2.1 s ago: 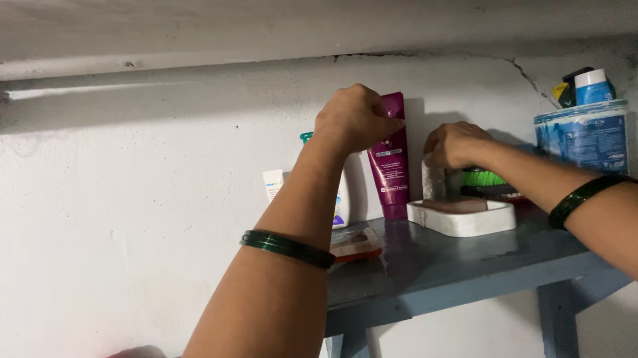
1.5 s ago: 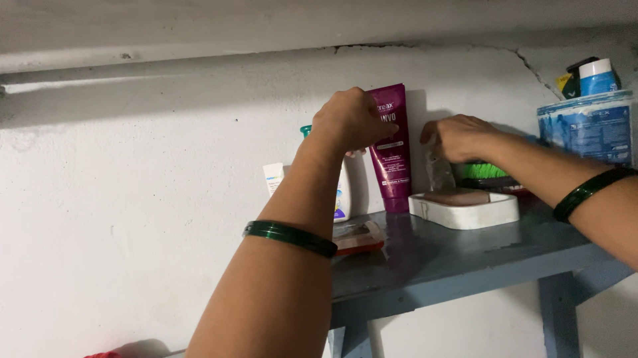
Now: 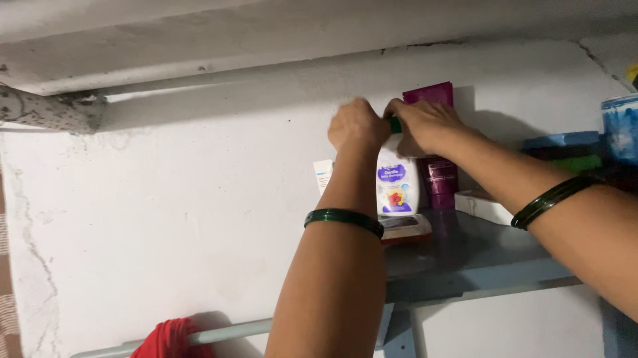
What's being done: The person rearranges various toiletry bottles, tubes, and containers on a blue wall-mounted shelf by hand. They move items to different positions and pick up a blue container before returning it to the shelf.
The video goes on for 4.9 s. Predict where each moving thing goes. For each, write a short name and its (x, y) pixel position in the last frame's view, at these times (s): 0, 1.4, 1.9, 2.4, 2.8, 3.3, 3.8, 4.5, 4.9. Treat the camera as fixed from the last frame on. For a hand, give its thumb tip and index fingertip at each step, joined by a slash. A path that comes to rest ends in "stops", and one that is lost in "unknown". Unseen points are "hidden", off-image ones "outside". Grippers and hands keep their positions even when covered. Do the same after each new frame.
small clear bottle with white cap: (403, 230) (403, 230) (410, 202) (390, 176) (363, 195) (372, 198) (362, 198) (366, 196) (371, 200)
slim white tube: (324, 176) (323, 183) (349, 187) (335, 187) (326, 182) (327, 190) (329, 189) (326, 186) (335, 206)
left hand: (388, 121)/(367, 122) (340, 196)/(332, 202) (360, 203)/(356, 204) (355, 201)/(349, 203) (349, 200)/(337, 205) (359, 200)/(352, 205) (348, 192)/(341, 197) (351, 205)/(342, 206) (339, 208)/(330, 207)
right hand: (404, 158)/(390, 116) (348, 115)/(353, 108) (374, 203)/(371, 180) (384, 179)/(381, 159) (363, 192)/(367, 169) (367, 190)/(368, 169) (369, 189)/(355, 165) (363, 193)/(358, 161) (358, 179)/(366, 149)

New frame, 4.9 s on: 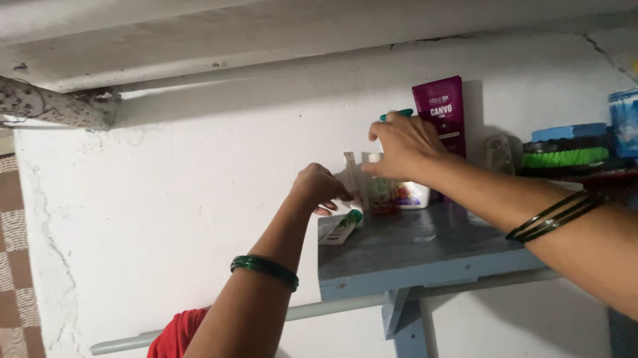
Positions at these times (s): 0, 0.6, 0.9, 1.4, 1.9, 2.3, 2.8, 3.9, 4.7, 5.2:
small tube with green cap: (342, 228) (341, 172) (415, 167) (418, 185) (356, 182) (351, 193) (351, 196) (353, 189) stops
white soap dish with soap: (504, 197) (504, 197) (504, 197) (504, 197) (504, 197) (504, 197) (504, 197) (547, 195) (435, 217) (419, 210)
stack of scrub brushes: (566, 154) (566, 154) (566, 154) (566, 154) (566, 154) (566, 154) (566, 154) (566, 154) (566, 154) (586, 166)
left hand: (349, 198)/(340, 197) (346, 148)/(347, 170) (411, 158)/(396, 171) (410, 154)/(402, 155) (336, 139)/(329, 134) (344, 154)/(334, 152) (350, 158)/(334, 150) (487, 134)/(463, 129) (424, 153)/(405, 152) (523, 115)/(510, 110)
right hand: (370, 169)/(378, 138) (360, 185)/(351, 173) (420, 181)/(428, 177) (412, 187)/(425, 187) (365, 177)/(369, 176) (348, 177)/(360, 188) (341, 185)/(366, 192) (552, 203)/(535, 162) (464, 219)/(444, 174) (535, 166)/(532, 149)

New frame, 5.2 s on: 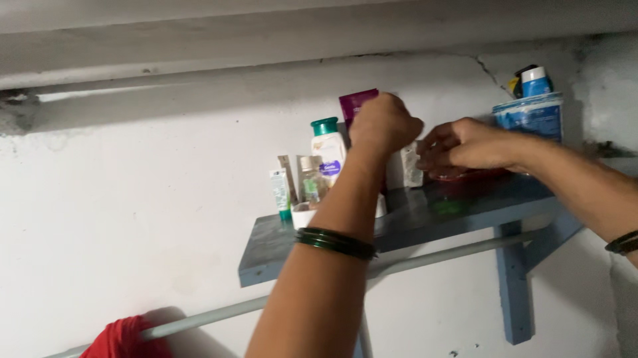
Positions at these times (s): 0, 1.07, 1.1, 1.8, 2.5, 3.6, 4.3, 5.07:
blue plastic tub of toiletries: (530, 122) (530, 122) (530, 122) (530, 122) (530, 122) (538, 125) (532, 124) (592, 91)
left hand: (410, 126)/(403, 122) (432, 130)/(423, 126) (431, 129)/(422, 126) (400, 94)/(389, 99) (401, 102)/(392, 107) (531, 93)/(518, 85) (509, 92)/(490, 97) (633, 74)/(515, 67)
right hand: (421, 167)/(422, 154) (462, 175)/(464, 177) (461, 175)/(463, 177) (401, 145)/(403, 136) (409, 160)/(410, 155) (553, 110)/(566, 77) (527, 108)/(554, 96) (607, 55)/outside

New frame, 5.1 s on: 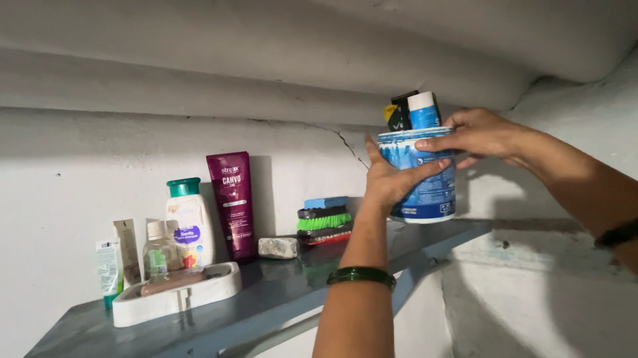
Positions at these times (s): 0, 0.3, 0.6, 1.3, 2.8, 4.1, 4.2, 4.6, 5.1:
blue plastic tub of toiletries: (420, 175) (502, 193) (604, 233) outside outside outside outside outside (535, 181)
left hand: (442, 165)/(367, 145) (529, 190)/(426, 135) outside/(533, 155) outside outside outside outside outside (598, 188)/(494, 130)
right hand: (426, 147)/(443, 138) (482, 168)/(483, 107) (586, 208)/(583, 159) outside outside outside outside outside (518, 125)/(575, 74)

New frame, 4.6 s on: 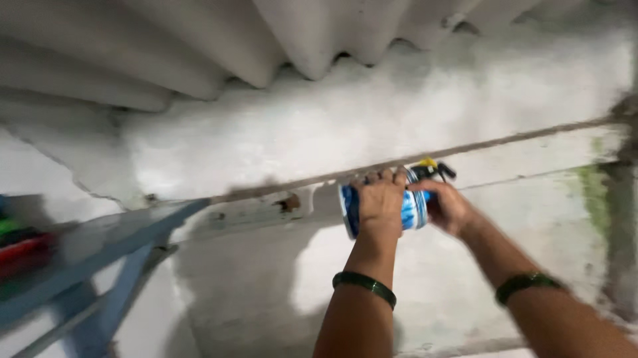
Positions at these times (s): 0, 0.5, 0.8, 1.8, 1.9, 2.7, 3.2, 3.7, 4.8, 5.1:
blue plastic tub of toiletries: (384, 207) (186, 154) (115, 171) (67, 192) (64, 192) (49, 202) stops
left hand: (401, 222)/(398, 165) (266, 156)/(189, 108) (193, 172)/(112, 138) (80, 186)/(63, 181) (78, 188)/(62, 184) outside outside outside unknown
right hand: (415, 183)/(402, 187) (199, 100)/(240, 64) (153, 116)/(183, 98) (116, 218)/(124, 199) (120, 210)/(130, 196) (157, 201)/(169, 202) (1, 280)/(19, 291) (77, 262)/(81, 261) outside (61, 277)/(87, 268)

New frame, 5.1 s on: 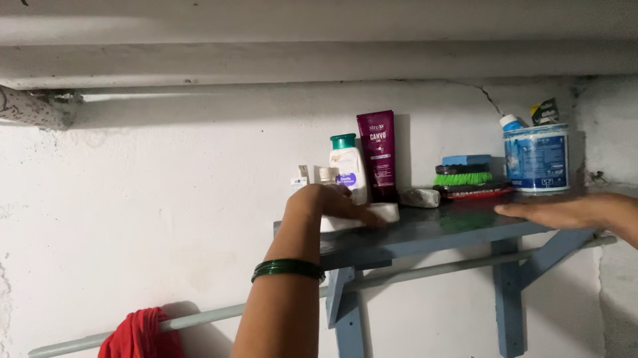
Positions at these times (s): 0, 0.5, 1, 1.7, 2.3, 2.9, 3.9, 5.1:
grey pumice stone: (420, 198) (420, 198) (420, 198) (420, 198) (400, 203) (389, 208) stops
white soap dish with soap: (357, 216) (351, 165) (342, 162) (325, 158) (320, 181) (318, 190) (293, 179) (325, 182)
left hand: (381, 226)/(348, 199) (370, 182)/(337, 153) (362, 177)/(326, 140) (345, 173)/(307, 130) (337, 194)/(305, 154) (332, 201)/(305, 163) (320, 195)/(287, 148) (344, 191)/(315, 156)
right hand: (498, 209)/(508, 209) (368, 229)/(377, 220) (251, 250)/(252, 241) (251, 251)/(251, 243) (408, 210)/(416, 224) (370, 232)/(378, 233) (220, 301)/(239, 310) (306, 234)/(312, 245)

